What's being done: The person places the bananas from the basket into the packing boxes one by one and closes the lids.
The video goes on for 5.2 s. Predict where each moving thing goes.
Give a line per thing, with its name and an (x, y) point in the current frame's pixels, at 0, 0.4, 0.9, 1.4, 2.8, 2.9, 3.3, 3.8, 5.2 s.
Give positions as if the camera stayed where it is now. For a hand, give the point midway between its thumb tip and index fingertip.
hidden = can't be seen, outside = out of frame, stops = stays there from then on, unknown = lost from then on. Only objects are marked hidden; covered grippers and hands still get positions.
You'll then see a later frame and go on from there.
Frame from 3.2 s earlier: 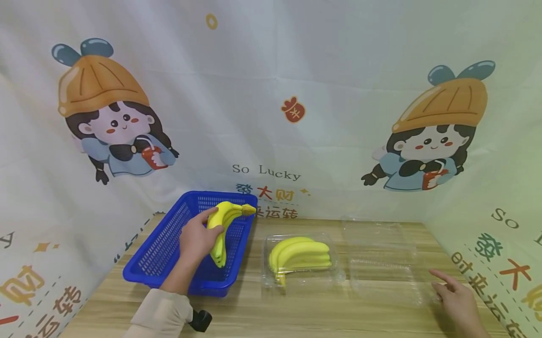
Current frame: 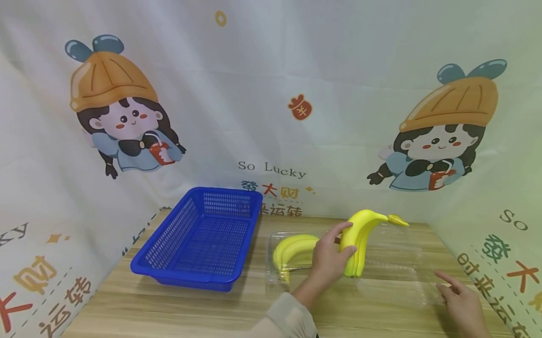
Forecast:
yellow banana bunch: (360, 234) (370, 239) (375, 244) (381, 250) (386, 267) (386, 269) (387, 272) (382, 276) (382, 276)
left hand: (342, 230) (351, 235) (356, 242) (364, 248) (366, 259) (366, 259) (362, 257) (356, 254) (339, 234)
right hand: (417, 269) (415, 269) (416, 269) (416, 271) (414, 274) (414, 274) (414, 274) (418, 269) (396, 241)

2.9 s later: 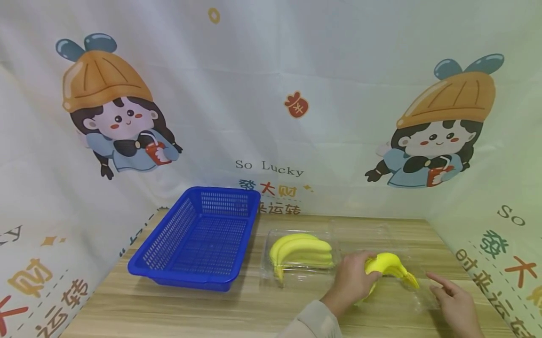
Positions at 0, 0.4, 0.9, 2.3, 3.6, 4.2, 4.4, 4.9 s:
left hand: (364, 257) (360, 255) (354, 252) (337, 232) stops
right hand: (412, 271) (413, 271) (416, 266) (394, 238) (397, 240) stops

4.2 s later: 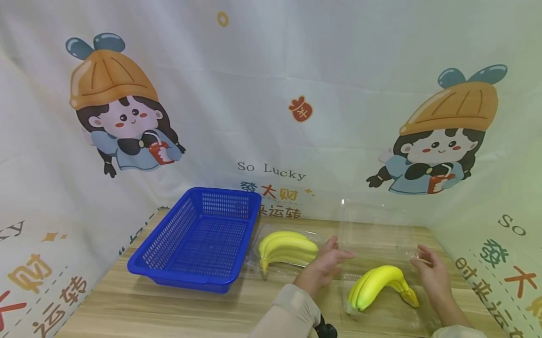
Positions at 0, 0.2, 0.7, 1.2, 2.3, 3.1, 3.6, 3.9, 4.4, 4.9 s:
clear plastic clamshell box: (380, 265) (380, 263) (382, 264) (385, 265) (388, 272) (388, 277) (387, 279) (386, 278) (384, 276) (382, 276)
left hand: (334, 240) (332, 240) (335, 239) (339, 233) (344, 225) (346, 242) (344, 251) (344, 257) (341, 264) (340, 264)
right hand: (399, 246) (400, 245) (400, 243) (405, 240) (424, 232) (424, 250) (421, 260) (417, 264) (411, 270) (410, 274)

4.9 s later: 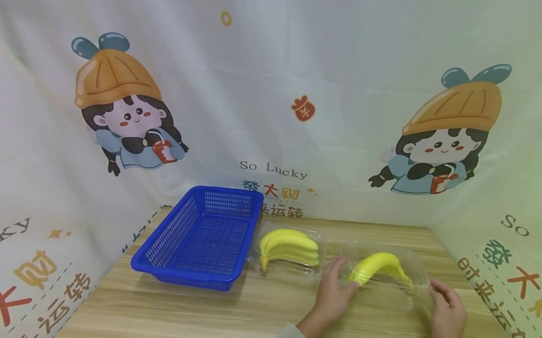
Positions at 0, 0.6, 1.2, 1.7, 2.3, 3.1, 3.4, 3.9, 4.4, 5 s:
left hand: (341, 263) (337, 264) (333, 268) stops
right hand: (412, 274) (409, 280) (407, 283) stops

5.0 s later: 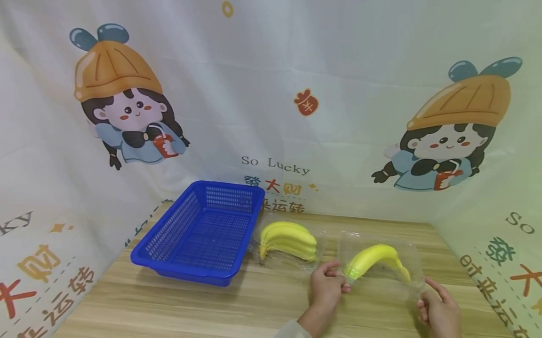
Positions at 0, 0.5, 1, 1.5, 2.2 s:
right hand: (405, 278) (406, 277) (407, 276) (410, 273) (418, 267)

